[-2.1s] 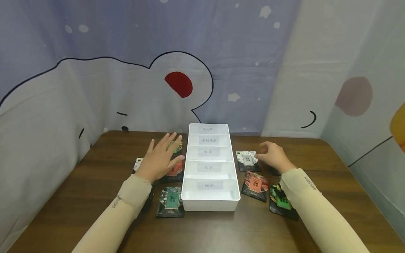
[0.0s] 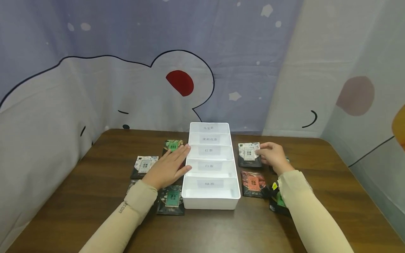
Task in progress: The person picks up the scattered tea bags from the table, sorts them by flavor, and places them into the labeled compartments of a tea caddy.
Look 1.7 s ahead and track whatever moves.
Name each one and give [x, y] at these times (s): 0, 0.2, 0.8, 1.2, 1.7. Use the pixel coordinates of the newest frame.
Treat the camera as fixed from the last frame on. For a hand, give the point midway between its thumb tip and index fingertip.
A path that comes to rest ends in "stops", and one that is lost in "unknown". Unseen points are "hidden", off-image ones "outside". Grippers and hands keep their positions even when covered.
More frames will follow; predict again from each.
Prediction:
white and black tea bag: [250, 155] [248, 153] [251, 144] [249, 142] hidden
right hand: [254, 149] [254, 148] [260, 143] [258, 141] unknown

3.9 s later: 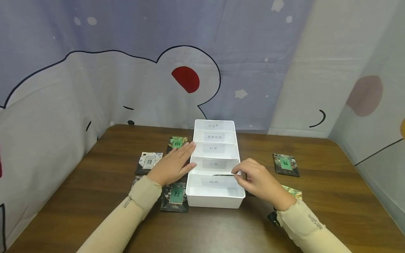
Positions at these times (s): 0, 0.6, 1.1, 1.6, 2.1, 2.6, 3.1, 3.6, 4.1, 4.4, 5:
red and black tea bag: [258, 186] [258, 186] [258, 186] [258, 186] [260, 183] [260, 182] [260, 177] [258, 171] [256, 162] [258, 154] hidden
right hand: [232, 174] [245, 166] [255, 167] [257, 173] [256, 178] [256, 178] [259, 169] [258, 164] [261, 155] [264, 148] unknown

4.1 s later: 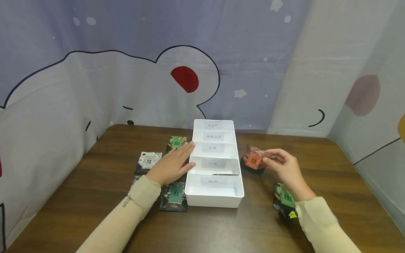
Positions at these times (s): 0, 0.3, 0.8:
red and black tea bag: [254, 161] [255, 153] hidden

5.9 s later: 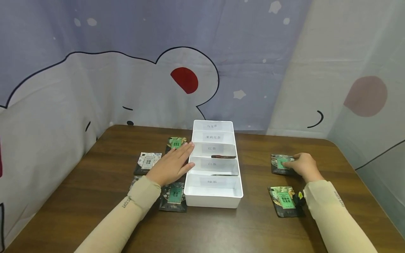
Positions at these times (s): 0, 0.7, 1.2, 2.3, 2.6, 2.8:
dark green tea bag: [283, 164] [280, 164] [272, 158] [258, 151] [251, 154] [246, 157]
right hand: [286, 160] [283, 155] [278, 153] [267, 151] [262, 153] [258, 155]

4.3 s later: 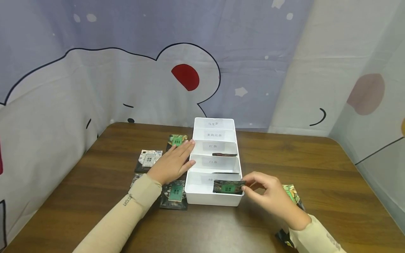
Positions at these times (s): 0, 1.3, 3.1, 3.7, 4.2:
light green and black tea bag: [291, 195] [291, 195] [287, 198] [284, 192] [283, 191]
right hand: [239, 185] [256, 176] [283, 189] [281, 180] [281, 176]

